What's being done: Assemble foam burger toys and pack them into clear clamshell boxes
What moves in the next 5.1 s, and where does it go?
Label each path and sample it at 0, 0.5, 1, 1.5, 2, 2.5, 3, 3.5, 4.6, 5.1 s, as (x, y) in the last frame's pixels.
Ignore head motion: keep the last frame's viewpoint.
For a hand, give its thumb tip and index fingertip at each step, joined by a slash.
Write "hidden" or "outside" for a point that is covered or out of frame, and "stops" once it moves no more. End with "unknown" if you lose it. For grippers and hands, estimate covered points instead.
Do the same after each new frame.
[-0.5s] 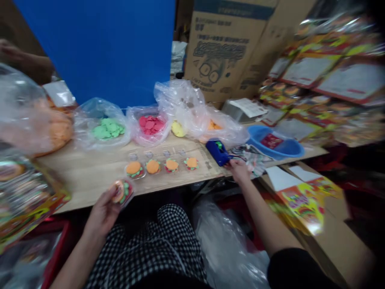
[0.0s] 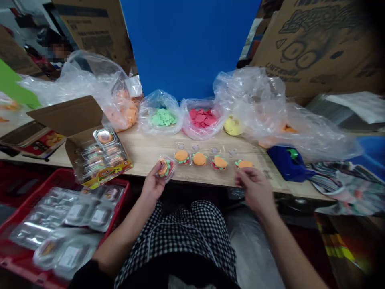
foam burger in clear clamshell: (165, 168) (153, 173) (131, 172) (111, 167) (106, 157) (108, 156) stops
foam burger in clear clamshell: (182, 156) (182, 156) (182, 156) (182, 156) (182, 156) (182, 156) (182, 156) (179, 161) (176, 163) (175, 160)
left hand: (160, 164)/(162, 162) (149, 169)/(150, 168) (126, 171)/(127, 169) (105, 166)/(103, 163) (107, 157)/(101, 155) (128, 154)/(118, 142) (174, 139)/(174, 140) (172, 154)/(174, 152) (175, 157)/(173, 150) (176, 160)/(173, 151)
right hand: (240, 173)/(242, 174) (160, 178)/(168, 174) (149, 180)/(151, 183) (127, 179)/(127, 185) (139, 184)/(138, 186) (163, 178)/(163, 179) (181, 168)/(184, 165) (182, 169)/(183, 166) (173, 165)/(186, 155) (171, 163)/(177, 159)

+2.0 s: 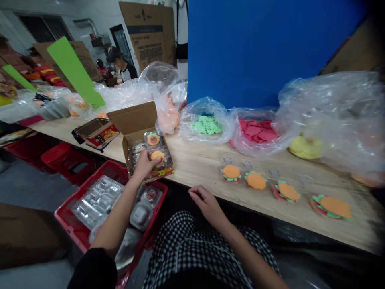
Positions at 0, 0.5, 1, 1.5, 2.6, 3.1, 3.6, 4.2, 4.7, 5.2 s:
foam burger in clear clamshell: (231, 173) (231, 173) (231, 173) (230, 175) (225, 176) (224, 173) (225, 175) (233, 204) (226, 233) (222, 240)
left hand: (160, 158)/(153, 154) (184, 160)/(176, 146) (226, 149)/(224, 150) (229, 168)/(230, 165) (232, 172)/(226, 161) (232, 174)/(225, 163) (234, 185)/(227, 167) (236, 193)/(230, 184) (227, 213)/(226, 217) (232, 248)/(231, 232)
right hand: (193, 194)/(190, 195) (218, 193)/(214, 194) (240, 186)/(240, 183) (240, 187)/(239, 183) (225, 179)/(241, 170) (223, 176)/(229, 173) (240, 183)/(239, 180) (256, 202)/(253, 210) (246, 232)/(247, 244) (236, 231)/(239, 242)

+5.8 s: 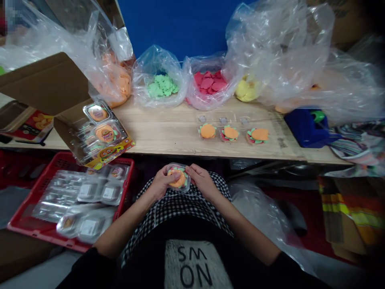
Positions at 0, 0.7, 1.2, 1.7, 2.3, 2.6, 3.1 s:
foam burger in clear clamshell: (177, 178) (177, 164) (180, 161) (189, 164) (196, 163) (194, 165) (181, 168)
left hand: (180, 175)/(178, 169) (176, 159)/(176, 158) (182, 159)/(179, 154) (194, 164)/(187, 156) (197, 164)/(193, 154) (197, 170)/(194, 156) (181, 171)/(179, 158)
right hand: (188, 168)/(191, 178) (188, 165)/(190, 173) (330, 123)/(325, 121) (337, 120)/(339, 126) (309, 138)/(307, 143) (212, 154)/(216, 162) (194, 149)/(197, 149)

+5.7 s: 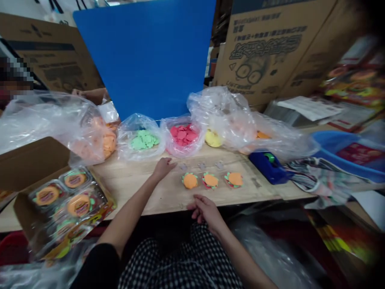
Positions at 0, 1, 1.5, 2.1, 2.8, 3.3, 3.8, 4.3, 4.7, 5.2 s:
foam burger in clear clamshell: (190, 181) (187, 186) (187, 207) (186, 255) (196, 285) outside outside outside outside outside
left hand: (177, 165)/(174, 164) (190, 186)/(188, 181) (191, 211)/(189, 199) (191, 279)/(190, 239) outside/(191, 269) outside/(199, 279) outside outside outside (198, 288)/outside
right hand: (195, 199)/(194, 197) (194, 196)/(193, 190) (197, 197)/(199, 208) (195, 249)/(203, 261) (202, 273)/outside (198, 282)/(206, 288) outside outside outside (206, 287)/outside

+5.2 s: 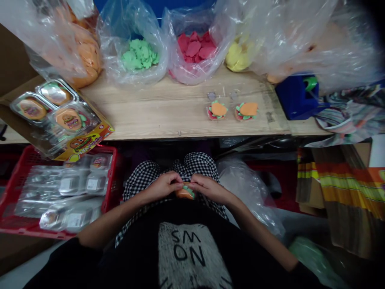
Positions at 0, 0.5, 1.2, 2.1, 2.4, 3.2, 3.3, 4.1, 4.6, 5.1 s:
foam burger in clear clamshell: (185, 191) (179, 164) (176, 186) (167, 187) (165, 190) (157, 188) (159, 189) (158, 192) (154, 188) (151, 185)
left hand: (183, 184)/(181, 186) (177, 163)/(176, 154) (172, 180)/(173, 177) (158, 181)/(158, 183) (157, 183)/(156, 185) (155, 185)/(152, 178) (156, 187)/(156, 180) (160, 183)/(161, 186) (154, 178)/(153, 180) (146, 178)/(146, 180)
right hand: (189, 184)/(197, 190) (190, 158)/(191, 166) (183, 190)/(188, 191) (170, 178)/(175, 182) (163, 181)/(172, 184) (161, 179)/(168, 181) (162, 182)/(168, 183) (160, 187)/(166, 189) (156, 180)/(163, 183) (157, 183)/(163, 186)

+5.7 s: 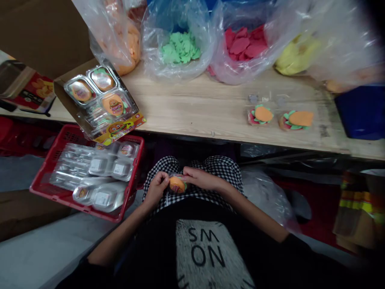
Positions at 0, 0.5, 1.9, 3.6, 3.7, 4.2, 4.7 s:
foam burger in clear clamshell: (177, 184) (172, 188) (171, 191) (230, 131) (235, 130) (234, 130) (235, 134)
left hand: (170, 179)/(169, 181) (168, 180)/(173, 179) (169, 185)/(174, 184) (227, 127)/(224, 125) (235, 131)/(228, 123) (236, 130)/(227, 119) (233, 135)/(228, 123)
right hand: (182, 179)/(189, 181) (174, 182)/(181, 182) (170, 186)/(178, 186) outside outside outside outside

